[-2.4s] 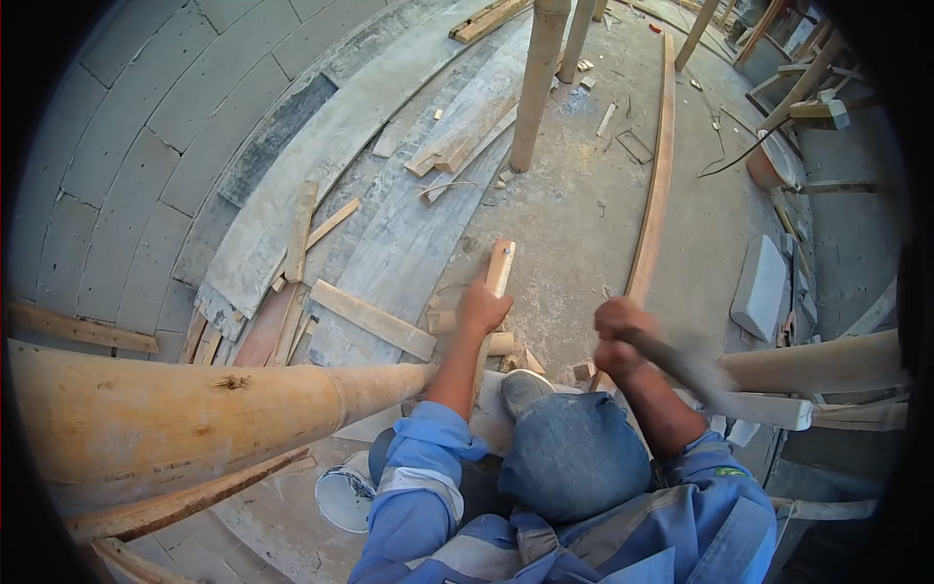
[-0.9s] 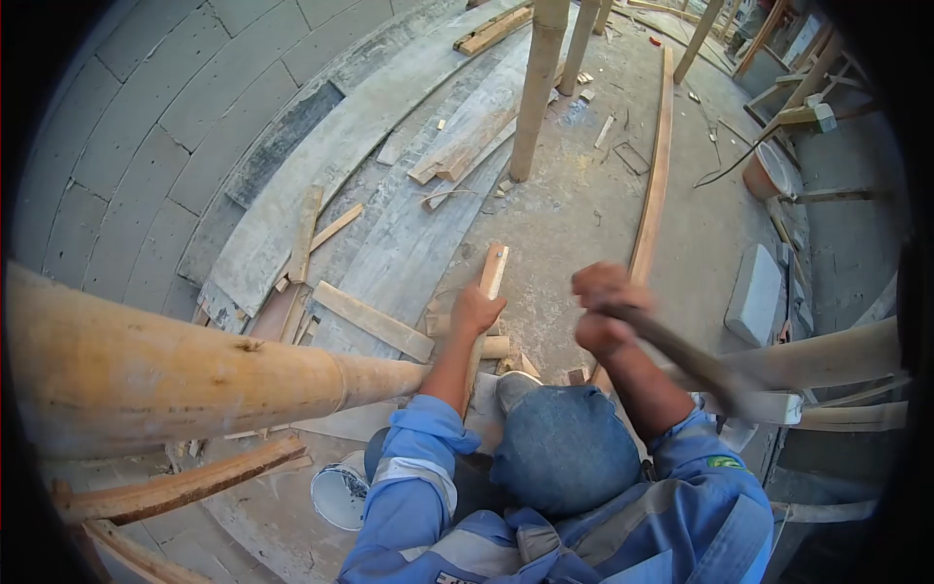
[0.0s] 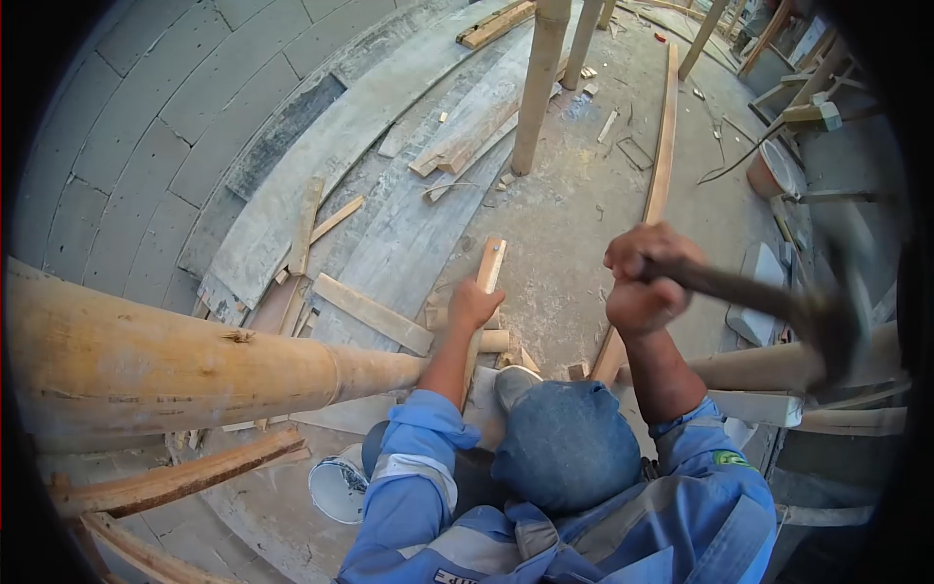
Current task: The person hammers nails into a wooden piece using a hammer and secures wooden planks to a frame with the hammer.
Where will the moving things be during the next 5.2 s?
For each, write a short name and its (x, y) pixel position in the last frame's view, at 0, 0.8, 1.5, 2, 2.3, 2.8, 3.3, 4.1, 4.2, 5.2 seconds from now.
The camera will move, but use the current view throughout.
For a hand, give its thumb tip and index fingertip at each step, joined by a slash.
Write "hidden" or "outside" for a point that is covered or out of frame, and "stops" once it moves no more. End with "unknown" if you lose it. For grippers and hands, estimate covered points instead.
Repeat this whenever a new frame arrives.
claw hammer: (744, 295) (537, 270) (769, 302) (776, 268) (549, 277) (544, 280) (547, 291) (570, 322) stops
long wooden plank with short nailed crosspiece: (474, 340) (473, 329) (473, 342) (473, 338) (475, 332) (476, 332) (476, 333) (466, 353) (462, 348) (447, 366)
left hand: (501, 294)/(484, 289) (497, 293)/(452, 258) (508, 306)/(456, 282) (497, 322)/(459, 305) (496, 319)/(456, 302) (492, 329)/(456, 310) (492, 328)/(456, 310) (478, 375)/(463, 366) (474, 370)/(461, 360) (437, 419)/(419, 410)
right hand: (674, 296)/(646, 249) (556, 308)/(566, 305) (648, 280)/(635, 257) (672, 270)/(667, 242) (556, 307)/(571, 307) (560, 321)/(572, 316) (556, 326)/(570, 328) (498, 258)/(507, 231) (497, 246)/(503, 225) (538, 252)/(548, 236)

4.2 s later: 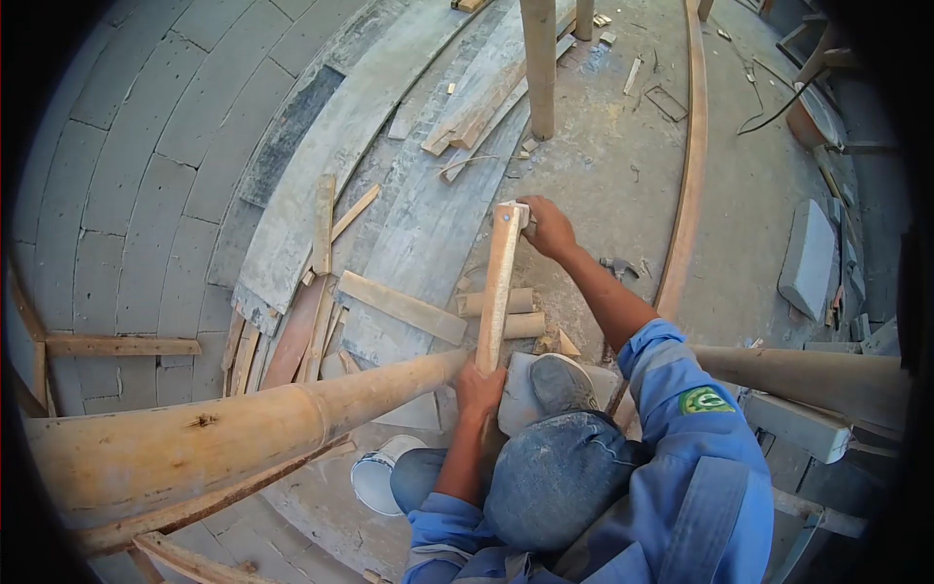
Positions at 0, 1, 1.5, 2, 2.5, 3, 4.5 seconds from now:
long wooden plank with short nailed crosspiece: (489, 343) (477, 361) (487, 349) (484, 356) (440, 407) (426, 373) (453, 414)
left hand: (503, 367)/(490, 355) (469, 416)/(451, 407) (474, 402)/(460, 389) (489, 391)/(447, 366) (430, 485)/(394, 442) (463, 389)/(446, 345) (363, 549)/(351, 522)
right hand: (520, 226)/(523, 202) (567, 228)/(577, 208) (583, 190)/(600, 170) (583, 180)/(596, 166) (546, 277)/(557, 268) (559, 277)/(566, 276) (546, 282)/(560, 275)

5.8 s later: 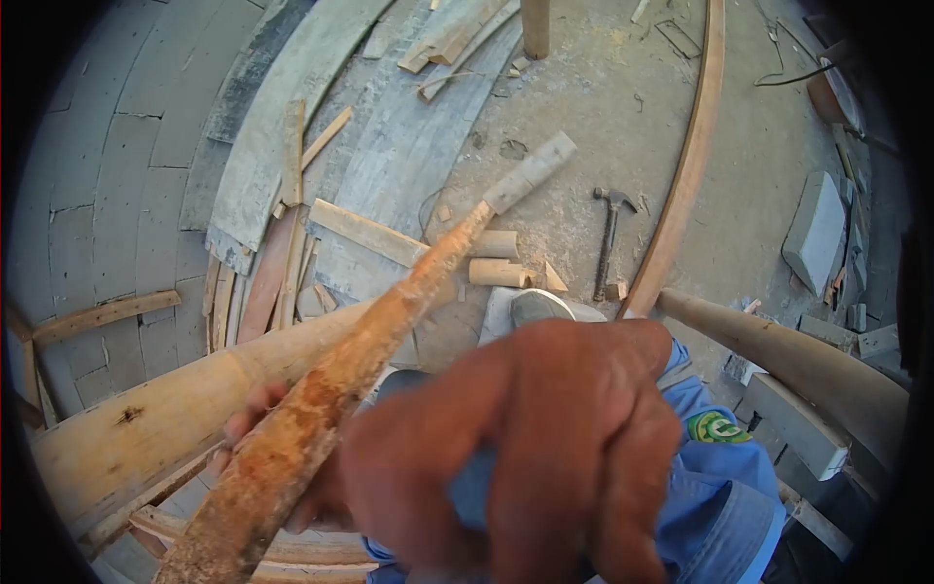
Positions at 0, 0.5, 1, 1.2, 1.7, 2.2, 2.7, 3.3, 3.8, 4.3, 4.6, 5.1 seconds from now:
claw hammer: (607, 239) (607, 239) (607, 239) (607, 239) (607, 239) (615, 227) (611, 226) (620, 216) (628, 200) (610, 141) (596, 122) (582, 120)
long wooden plank with short nailed crosspiece: (343, 372) (443, 377) (457, 380) stops
metal nail: hidden hidden hidden hidden hidden hidden hidden (555, 235) (549, 168) (553, 162) (551, 165) (543, 170)
left hand: (283, 523)/(209, 437) (407, 517)/(372, 468) (349, 403)/(354, 410) (375, 415)/(375, 412) (371, 400)/(368, 396) (371, 412)/(369, 408) (352, 418)/(352, 418) (558, 251)/(554, 247) (545, 184)/(543, 180) (546, 183)/(547, 175) (547, 189)/(547, 178) (544, 195)/(544, 185)
right hand: (570, 580)/(439, 566) (466, 370)/(429, 335) (539, 249)/(543, 232) (540, 251)/(547, 239) (601, 252)/(621, 241) (602, 260)/(613, 256) (600, 253)/(612, 256) (604, 247)/(609, 253) (610, 242)/(615, 251) (598, 216)/(605, 204) (597, 214)/(603, 189) (591, 229)/(603, 194)

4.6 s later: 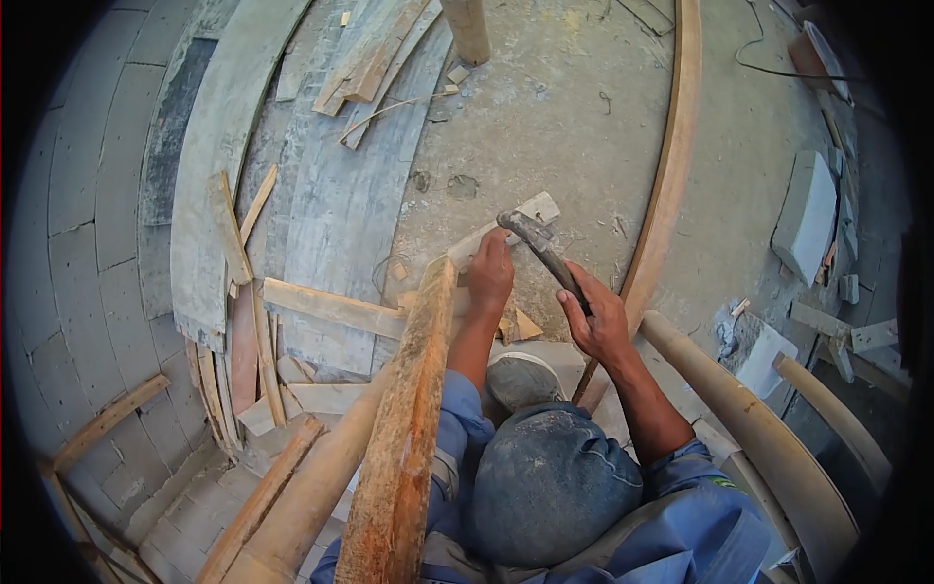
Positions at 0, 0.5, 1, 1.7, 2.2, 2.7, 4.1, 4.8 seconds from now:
claw hammer: (553, 263) (543, 275) (541, 269) (548, 261) (544, 269) (637, 280) (547, 278) (561, 278)
long wooden plank with short nailed crosspiece: (412, 401) (412, 401) (412, 401) (403, 404) (282, 352) (279, 358) stops
metal nail: (505, 234) (497, 232) (496, 232) (497, 240) (501, 246) (503, 246) (500, 268) (502, 272)
left hand: (504, 244)/(504, 231) (503, 245)/(501, 232) (503, 246)/(502, 230) (449, 395)/(361, 376) (363, 317)/(324, 308) (382, 330)/(341, 322) (405, 360)/(374, 358) (410, 360)/(373, 353)
right hand: (563, 294)/(569, 263) (557, 317)/(569, 280) (563, 309)/(568, 276) (561, 298)/(566, 273) (559, 312)/(564, 280) (618, 349)/(643, 295) (552, 302)/(566, 294) (568, 300)/(580, 297)

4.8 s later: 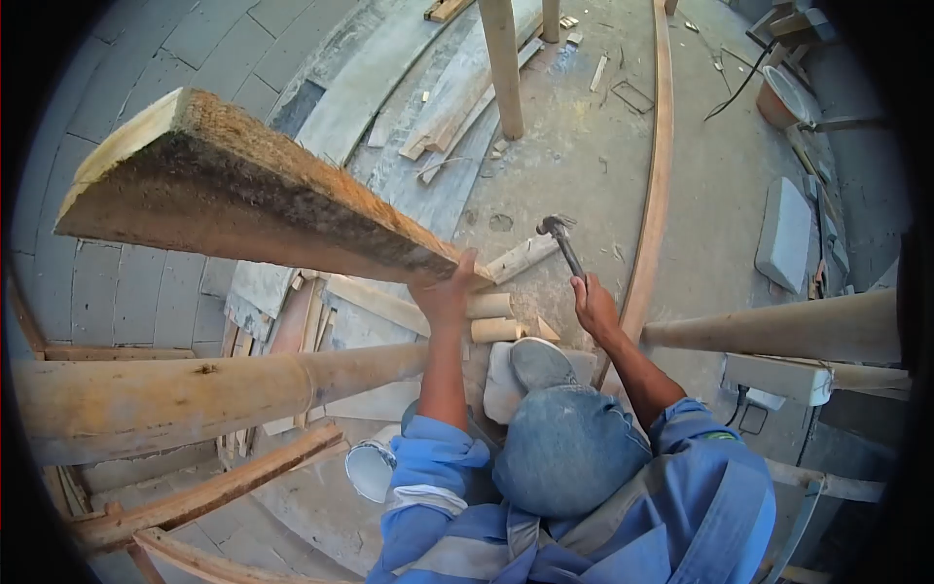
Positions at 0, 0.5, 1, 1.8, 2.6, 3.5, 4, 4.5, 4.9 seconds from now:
claw hammer: (569, 255) (568, 259) (578, 196) hidden hidden outside (413, 566) (455, 565) (476, 564)
long wooden plank with short nailed crosspiece: (379, 241) (376, 247) (337, 181) hidden hidden outside outside (378, 574) outside
metal nail: (528, 251) (526, 251) (521, 224) hidden hidden hidden hidden (389, 561) (380, 567)
left hand: (470, 252)/(446, 246) (463, 242)/(443, 240) (442, 214)/(414, 218) outside outside outside outside/(417, 580) (378, 574)/(389, 563) outside
right hand: (575, 271)/(585, 276) (571, 271)/(579, 277) (584, 230)/(587, 255) unknown

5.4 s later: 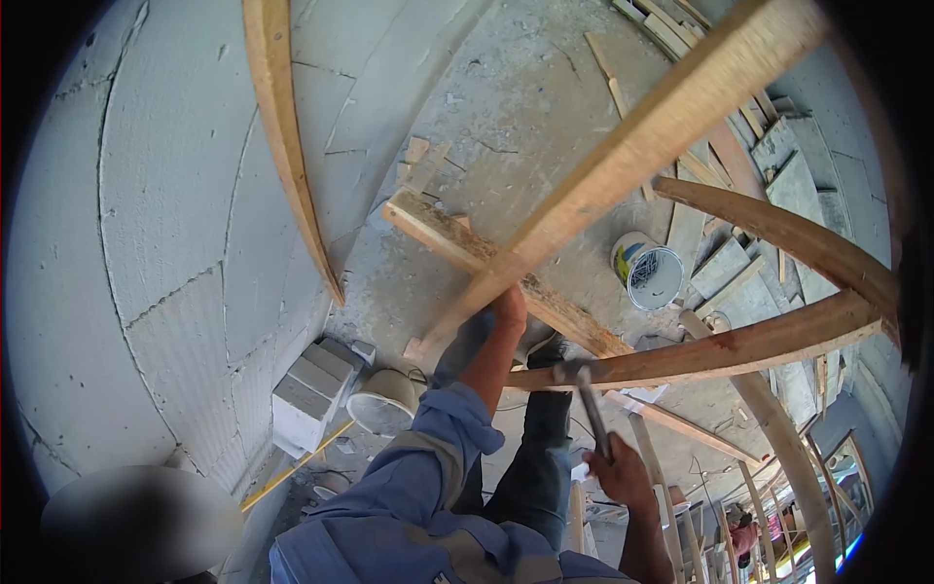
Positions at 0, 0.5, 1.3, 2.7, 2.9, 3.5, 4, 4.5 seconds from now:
claw hammer: (594, 416) (568, 265) (520, 193) (603, 258) (609, 247) (619, 227) (620, 238) (618, 260)
long wooden plank with short nailed crosspiece: (518, 286) (494, 262) (482, 224) (493, 235) (494, 230) (531, 243) (534, 251) (495, 231)
metal nail: (442, 159) (440, 151) (400, 112) (404, 111) (409, 109) (425, 109) (428, 109) (399, 108)
left hand: (515, 270)/(509, 263) (508, 264)/(506, 259) (424, 200)/(453, 188) (434, 184)/(450, 184) (434, 183)/(450, 182) (438, 178)/(455, 179) (437, 182)/(454, 179) (436, 190)/(453, 186)
right hand: (588, 454)/(602, 456) (539, 313)/(576, 286) (530, 264)/(538, 228) (573, 313)/(612, 293) (577, 310)/(616, 288) (587, 293)/(623, 275) (590, 305)/(624, 281) (584, 302)/(620, 282)

